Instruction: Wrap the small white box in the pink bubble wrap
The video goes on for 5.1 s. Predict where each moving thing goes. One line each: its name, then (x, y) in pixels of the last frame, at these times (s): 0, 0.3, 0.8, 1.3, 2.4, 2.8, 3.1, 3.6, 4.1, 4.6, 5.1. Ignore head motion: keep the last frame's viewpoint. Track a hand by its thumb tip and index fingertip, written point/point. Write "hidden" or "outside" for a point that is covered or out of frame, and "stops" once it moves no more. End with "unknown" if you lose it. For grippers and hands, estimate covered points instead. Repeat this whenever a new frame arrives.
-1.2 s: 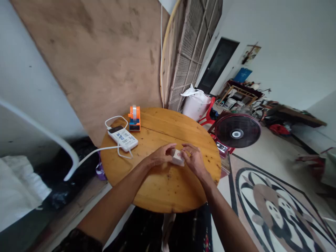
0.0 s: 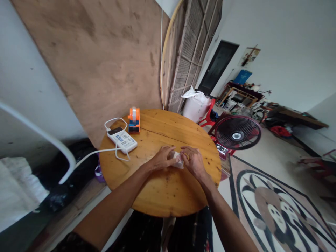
small white box with red logo: (178, 160) (178, 161) (178, 160) (174, 173) (177, 170) stops
left hand: (178, 160)/(176, 148) (178, 165)/(176, 146) (177, 167)/(177, 143) (177, 152)/(174, 140) (172, 145)/(176, 151) (176, 150)/(183, 152) (177, 152)/(181, 150) (176, 154)/(177, 149) (176, 155)/(174, 152) (173, 151)/(172, 152) (163, 143)/(162, 145)
right hand: (183, 153)/(180, 155) (184, 152)/(181, 155) (188, 145)/(187, 148) (192, 137)/(192, 140) (184, 155)/(181, 154) (178, 155)/(183, 148) (185, 152)/(185, 155) (196, 155)/(195, 156) (190, 153)/(188, 152) (191, 153)/(190, 153) (196, 152)/(196, 153)

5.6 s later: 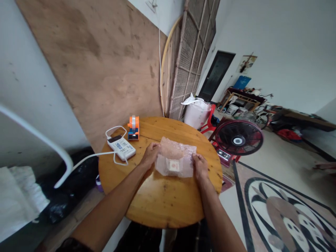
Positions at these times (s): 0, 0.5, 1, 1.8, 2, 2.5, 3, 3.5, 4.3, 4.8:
small white box with red logo: (174, 166) (174, 166) (174, 166) (174, 167) (175, 167) (177, 166) (207, 166) stops
pink bubble wrap sheet: (175, 158) (177, 161) (175, 163) (169, 169) (169, 170) (172, 166) (168, 169) (170, 171) (178, 166) (176, 165)
left hand: (161, 146)/(160, 147) (161, 152)/(163, 148) (166, 157)/(172, 162) (170, 180)/(172, 149) (170, 180)/(172, 149) (170, 187)/(174, 154) (167, 188)/(174, 167) unknown
right hand: (193, 153)/(193, 156) (195, 154)/(195, 155) (194, 155)/(195, 155) (187, 155)/(186, 150) (173, 168)/(166, 164) (182, 172)/(180, 165) (208, 166)/(208, 158) (162, 163)/(164, 163) (182, 179)/(185, 168) (183, 178)/(184, 165)

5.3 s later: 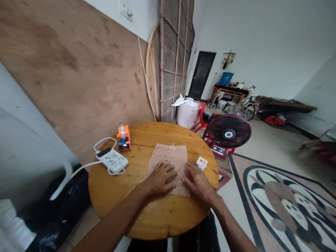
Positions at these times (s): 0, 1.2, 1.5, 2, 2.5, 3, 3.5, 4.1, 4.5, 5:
small white box with red logo: (202, 164) (172, 158) (174, 162) stops
pink bubble wrap sheet: (170, 169) (170, 169) (170, 169) (170, 169) (170, 169) (170, 169) (177, 171) (178, 166) (181, 161) (179, 159)
left hand: (175, 186)/(178, 177) (171, 183)/(175, 177) (160, 169)/(164, 169) (160, 169)/(163, 169) (160, 169)/(164, 168) (162, 168)/(165, 168) (168, 194)/(172, 185) (166, 181)/(169, 182) (167, 161)/(169, 161) (168, 161)/(168, 162)
right hand: (185, 178)/(185, 166) (172, 157)/(172, 154) (172, 165)/(172, 157) (173, 171)/(170, 159) (174, 170)/(171, 157) (181, 157)/(181, 153) (184, 158)/(182, 154) (184, 157)/(182, 155) (191, 150)/(183, 154) (181, 162)/(180, 154)

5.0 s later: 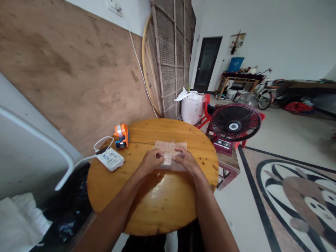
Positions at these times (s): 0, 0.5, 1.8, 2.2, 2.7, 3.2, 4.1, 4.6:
pink bubble wrap sheet: (170, 155) (167, 156) (162, 156) (162, 156) (161, 155) (163, 154) (167, 151) (169, 153)
left hand: (162, 158)/(162, 159) (163, 158)/(163, 159) (153, 158)/(147, 162) (155, 162)/(151, 166) (155, 160)/(151, 154) (159, 156)/(158, 158) (166, 163)/(164, 166) (165, 161)/(165, 164)
right hand: (174, 158)/(175, 151) (176, 157)/(173, 149) (168, 161)/(165, 162) (169, 160)/(165, 161) (168, 160)/(165, 161) (168, 161)/(165, 162) (172, 159)/(168, 157) (177, 159)/(183, 151)

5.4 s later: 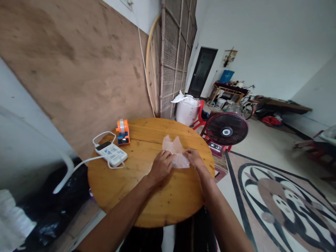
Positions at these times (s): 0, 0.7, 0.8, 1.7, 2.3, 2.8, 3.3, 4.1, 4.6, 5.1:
pink bubble wrap sheet: (176, 153) (175, 153) (175, 152) (169, 149) stops
left hand: (171, 161)/(177, 158) (170, 162)/(176, 162) (170, 163)/(176, 162) (169, 160)/(174, 151) (170, 160)/(174, 151) (165, 156)/(167, 149) (171, 157)/(167, 161) unknown
right hand: (184, 153)/(185, 156) (180, 158)/(179, 158) (180, 159)/(179, 158) (173, 154)/(172, 158) (175, 161)/(170, 159) (171, 161)/(169, 158) (171, 161)/(170, 161) (171, 164)/(171, 161) (170, 164)/(171, 160) (171, 167)/(170, 159)

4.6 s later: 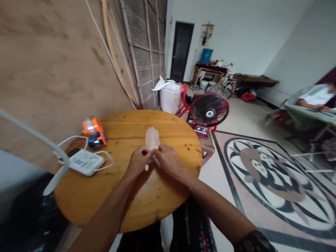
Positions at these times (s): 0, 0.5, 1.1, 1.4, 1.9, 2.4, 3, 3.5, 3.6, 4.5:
left hand: (153, 152)/(150, 156) (151, 152)/(149, 156) (151, 152)/(149, 156) (151, 152)/(149, 156) (153, 142)/(149, 147) (149, 145)/(148, 147) (149, 147)/(149, 141) (149, 145)/(152, 146) (148, 145)/(152, 145) (153, 154)/(156, 149)
right hand: (154, 158)/(154, 154) (154, 161)/(153, 153) (155, 160)/(152, 153) (156, 159)/(152, 153) (156, 159)/(152, 153) (156, 159)/(152, 153) (157, 159)/(152, 152) (157, 157)/(151, 152) (158, 157)/(151, 152) (155, 137)/(157, 139)

